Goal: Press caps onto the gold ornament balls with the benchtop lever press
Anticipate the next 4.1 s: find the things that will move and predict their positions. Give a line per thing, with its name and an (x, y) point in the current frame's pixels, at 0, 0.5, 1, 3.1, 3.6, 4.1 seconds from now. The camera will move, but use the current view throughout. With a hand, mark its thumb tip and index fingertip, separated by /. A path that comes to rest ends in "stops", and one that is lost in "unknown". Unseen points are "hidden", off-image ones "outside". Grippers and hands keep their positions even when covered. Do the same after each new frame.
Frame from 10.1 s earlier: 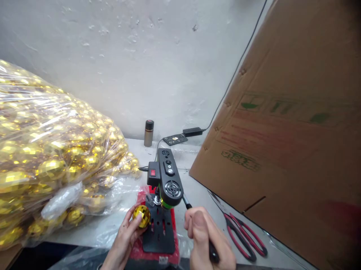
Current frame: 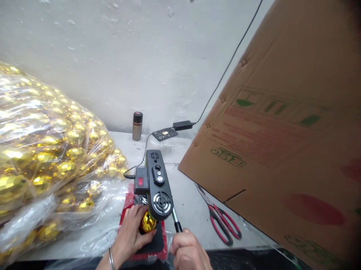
faceted gold ornament ball: (148, 222) (149, 222) (136, 228) hidden hidden hidden
left hand: (149, 228)/(150, 211) (151, 230)/(152, 213) (145, 233)/(137, 215) (83, 237)/(75, 233) (25, 248)/outside (62, 222)/(57, 209)

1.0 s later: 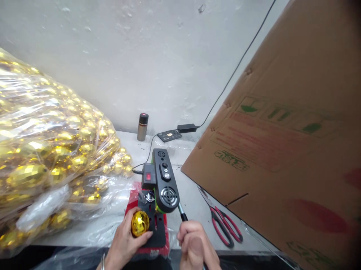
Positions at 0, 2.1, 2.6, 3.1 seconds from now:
left hand: (149, 228)/(141, 211) (93, 225)/(85, 222) (41, 232)/(17, 228) (71, 212)/(66, 200)

